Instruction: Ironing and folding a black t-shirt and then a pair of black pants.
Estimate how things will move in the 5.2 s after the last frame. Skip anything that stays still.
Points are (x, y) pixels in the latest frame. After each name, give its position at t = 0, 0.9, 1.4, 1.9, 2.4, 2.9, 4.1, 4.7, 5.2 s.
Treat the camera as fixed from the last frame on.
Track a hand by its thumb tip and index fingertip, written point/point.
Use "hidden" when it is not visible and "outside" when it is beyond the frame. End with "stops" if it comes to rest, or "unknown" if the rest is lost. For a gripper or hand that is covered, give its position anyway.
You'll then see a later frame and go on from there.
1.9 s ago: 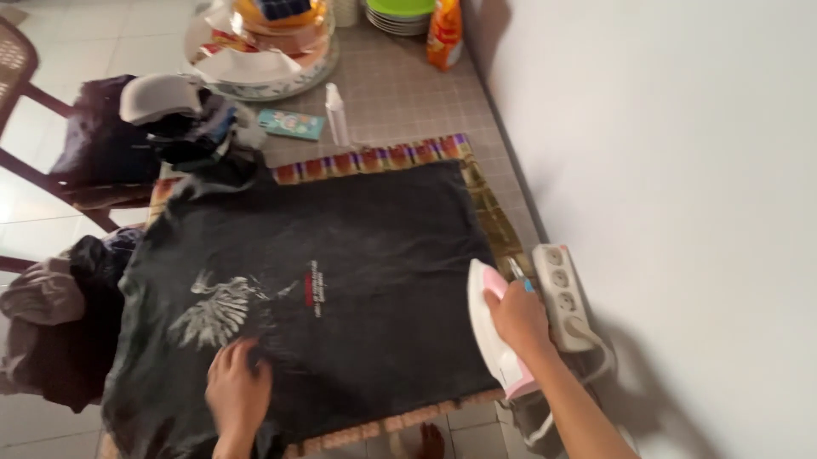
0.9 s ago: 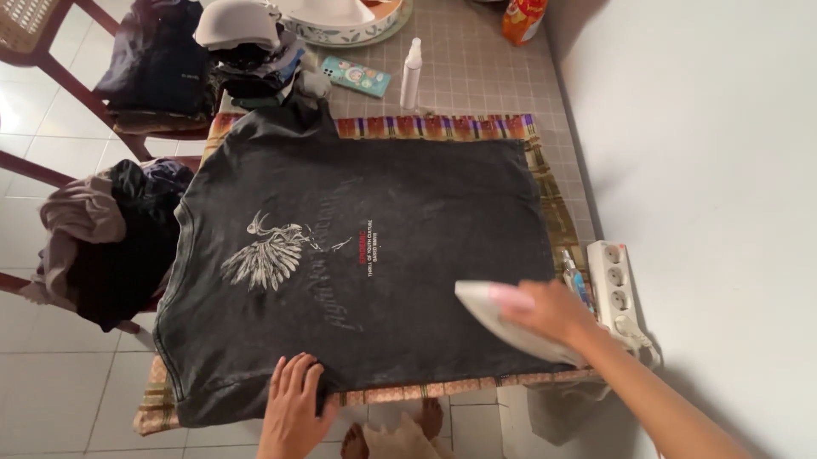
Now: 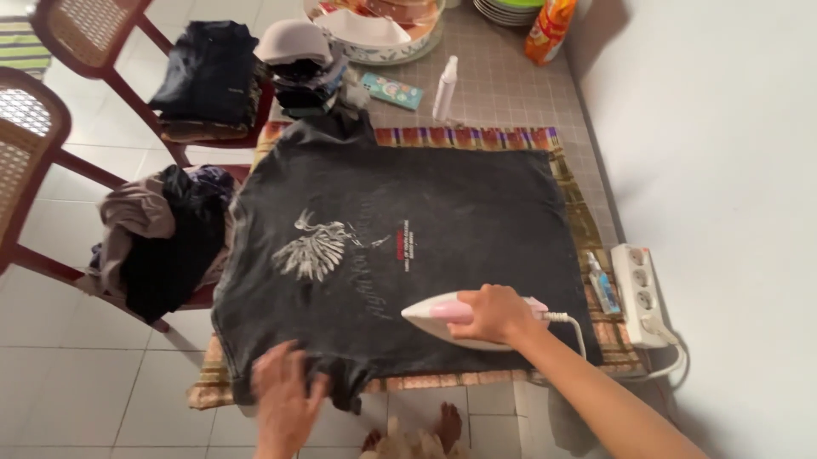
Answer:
white and pink iron: (470, 319) (512, 286) (550, 212) (627, 157) (626, 179) (622, 193) stops
black printed t-shirt: (389, 255) (395, 244) (401, 250) (399, 250) (397, 249) (399, 243) (403, 225) (407, 234) (401, 218)
left hand: (326, 386)/(310, 355) (289, 317)/(293, 314) (321, 263)/(321, 264) unknown
right hand: (451, 332)/(461, 313) (502, 260)/(511, 265) (541, 178)/(561, 186) (634, 142)/(643, 149) (629, 191)/(638, 187) (527, 283)/(555, 263) (567, 285)/(571, 280) (573, 302)/(576, 301) (475, 253)/(483, 238)

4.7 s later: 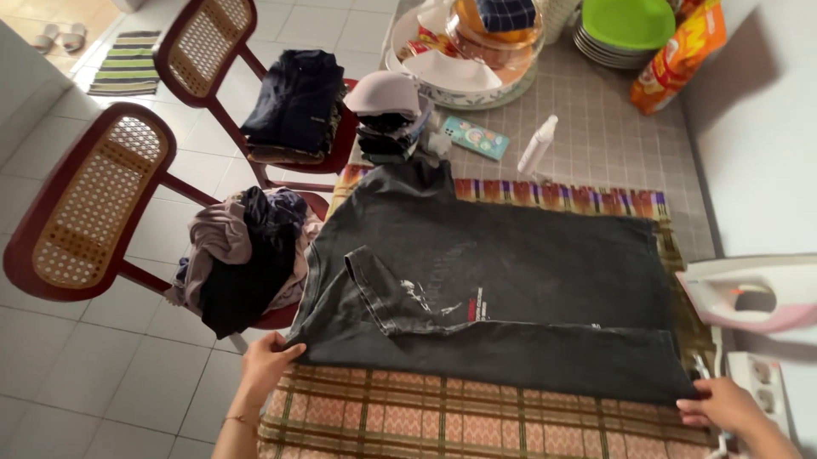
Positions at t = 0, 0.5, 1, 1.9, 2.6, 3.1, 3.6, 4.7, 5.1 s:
white and pink iron: (753, 296) (753, 296) (753, 296) (753, 296) (782, 287) (654, 328) (637, 361) (504, 353) (437, 352)
black printed t-shirt: (483, 293) (482, 285) (485, 279) (468, 285) (460, 286) (460, 286) (472, 290) (480, 281) (474, 286)
left hand: (304, 345)/(292, 354) (378, 351)/(372, 343) (455, 379)/(458, 339) (590, 394)/(609, 358) (704, 428)/(714, 387) (439, 358)/(429, 333) (429, 335)/(410, 303) (343, 326)/(323, 303) (310, 334)/(293, 343)
right hand: (674, 399)/(677, 396) (567, 341)/(578, 323) (471, 293)/(476, 296) (662, 341)/(667, 326) (788, 316)/outside (676, 332)/(673, 317) (609, 366)/(631, 351) (470, 365)/(495, 347) (393, 362)/(418, 341)

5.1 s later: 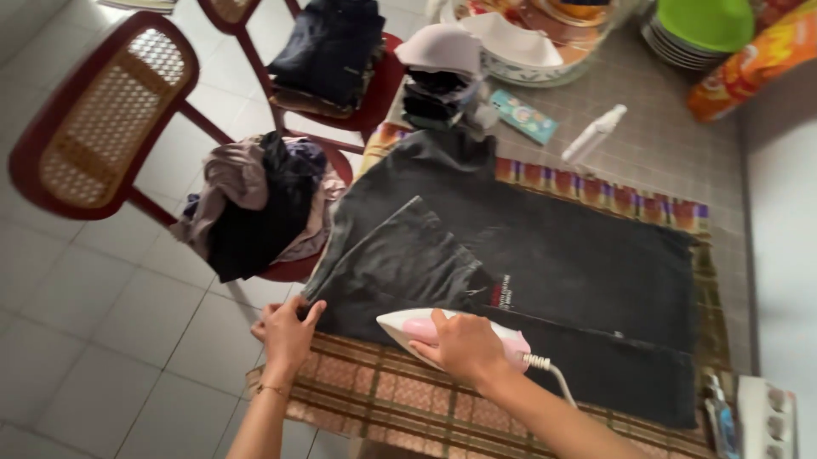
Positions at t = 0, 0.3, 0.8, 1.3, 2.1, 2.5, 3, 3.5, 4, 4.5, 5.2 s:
white and pink iron: (449, 340) (403, 332) (390, 311) (355, 330) (499, 356) (507, 353) (507, 353) (506, 348) (438, 258) (408, 265) (450, 228)
black printed t-shirt: (504, 280) (493, 276) (493, 279) (491, 278) (491, 278) (504, 272) (486, 250) (483, 260) stops
left hand: (321, 303)/(301, 308) (305, 318)/(293, 319) (306, 317)/(298, 309) (277, 281)/(278, 277) (365, 294)/(376, 287) (408, 305)/(414, 269) (407, 284)/(395, 244) (391, 243)/(392, 212) (328, 269)/(299, 252) (326, 275)/(306, 249) (365, 281)/(330, 251)
right hand: (411, 346)/(438, 328) (360, 334)/(391, 320) (344, 303)/(376, 292) (306, 332)/(338, 316) (461, 346)/(485, 336) (467, 266)/(483, 283) (405, 211)/(401, 191) (465, 322)/(500, 304) (390, 261)/(414, 239) (362, 267)/(383, 241) (408, 206)/(438, 196)

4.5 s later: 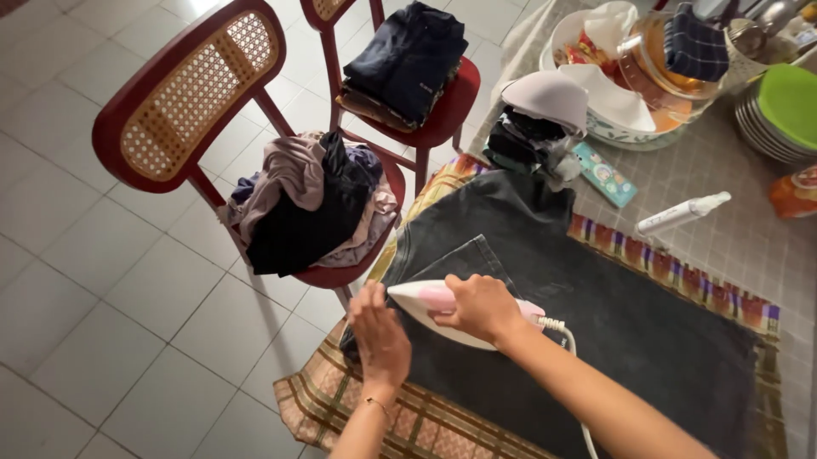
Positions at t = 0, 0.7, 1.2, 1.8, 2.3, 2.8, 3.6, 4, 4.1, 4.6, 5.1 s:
white and pink iron: (462, 312) (514, 284) (490, 294) (532, 345) (610, 329) (620, 336) (518, 363) (463, 341) (453, 365) (521, 284) (591, 295)
black printed t-shirt: (568, 338) (568, 338) (568, 338) (557, 322) (556, 326) (554, 346) (557, 337) stops
left hand: (391, 316)/(379, 285) (430, 331)/(402, 292) (418, 335)/(408, 307) (469, 251)/(465, 235) (476, 277)/(476, 269) (425, 336)/(422, 325) (406, 339)/(411, 279) (387, 303)/(398, 269) (392, 283)/(408, 263) (426, 227)/(430, 199) (486, 222)/(487, 197)
right hand: (433, 317)/(458, 294) (488, 261)/(518, 255) (470, 272)/(503, 267) (515, 341)/(537, 321) (585, 301)/(622, 289) (499, 363)/(517, 346) (506, 351)/(529, 342) (444, 322)/(472, 322) (431, 351)/(457, 345) (500, 266)/(525, 267) (582, 276)/(607, 281)

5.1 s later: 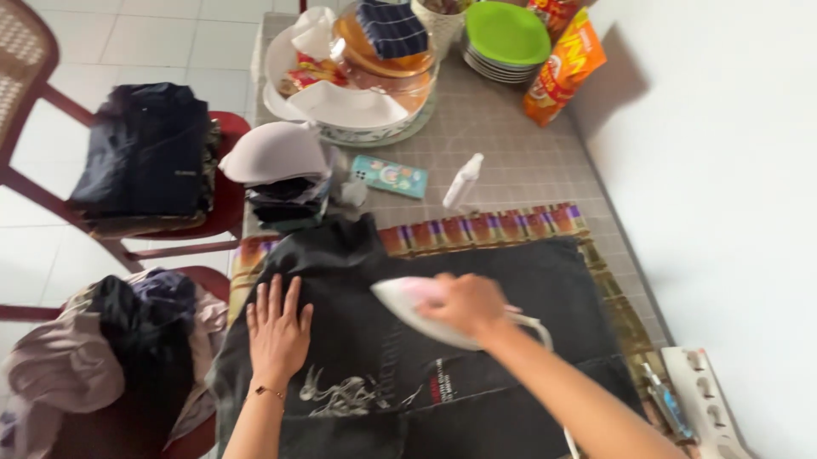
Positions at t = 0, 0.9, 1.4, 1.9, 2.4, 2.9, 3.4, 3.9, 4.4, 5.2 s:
white and pink iron: (440, 310) (552, 261) (611, 229) (665, 244) (663, 257) stops
black printed t-shirt: (421, 363) (421, 363) (421, 363) (431, 342) (445, 341) (438, 355) (448, 385) (458, 400) (455, 409) (459, 408)
left hand: (308, 307)/(294, 279) (401, 292)/(382, 267) (379, 294)/(353, 270) (321, 301)/(282, 286) (281, 291)/(262, 277) (274, 295)/(259, 289) (262, 399)/(259, 406) (248, 364)/(244, 350) (241, 345)/(235, 343) (316, 375)/(311, 338)
right hand: (418, 308)/(444, 291) (545, 268)/(558, 244) (609, 218)/(625, 209) (686, 260)/(693, 251) (596, 273)/(594, 268) (574, 268)/(572, 250) (593, 344)/(592, 323) (357, 349)/(361, 322) (523, 418)/(512, 398) (519, 347)/(549, 314)

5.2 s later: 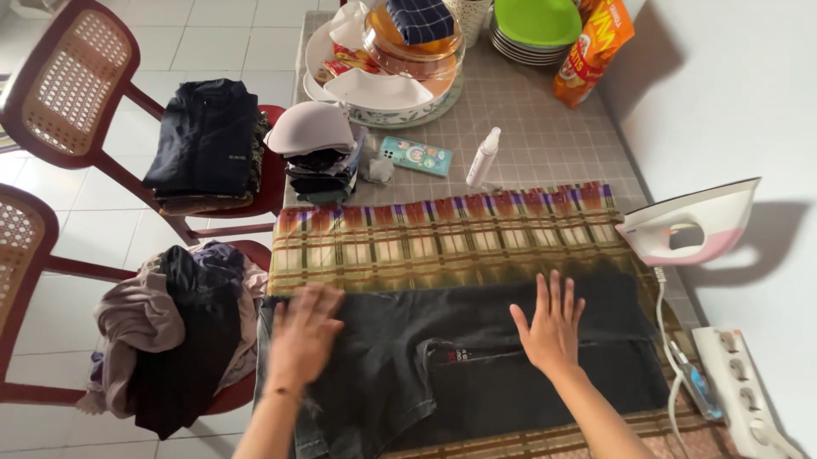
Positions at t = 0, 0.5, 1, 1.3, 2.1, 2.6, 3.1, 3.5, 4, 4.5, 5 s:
white and pink iron: (689, 226) (689, 226) (689, 226) (689, 226) (689, 226) (689, 226) (689, 226) (689, 226) (689, 226) (674, 210) (593, 296)
black printed t-shirt: (460, 361) (452, 364) (455, 357) (453, 352) (445, 350) (444, 346) (453, 350) (461, 345) stops
left hand: (330, 319)/(327, 288) (264, 303)/(258, 301) (259, 317)/(262, 303) (267, 314)/(260, 306) (274, 298)/(267, 301) (326, 308)/(328, 282) (432, 341)/(422, 314) (433, 315)/(430, 282) (545, 321)/(546, 282) (634, 321)/(628, 294) (419, 304)/(404, 282)
right hand: (518, 307)/(548, 277) (512, 315)/(542, 282) (294, 364)/(284, 328) (293, 366)/(274, 340) (279, 354)/(270, 303) (354, 321)/(345, 291) (467, 344)/(469, 329) (473, 312)/(478, 277) (613, 285)/(639, 257) (706, 210)/(709, 204) (585, 294)/(602, 275)

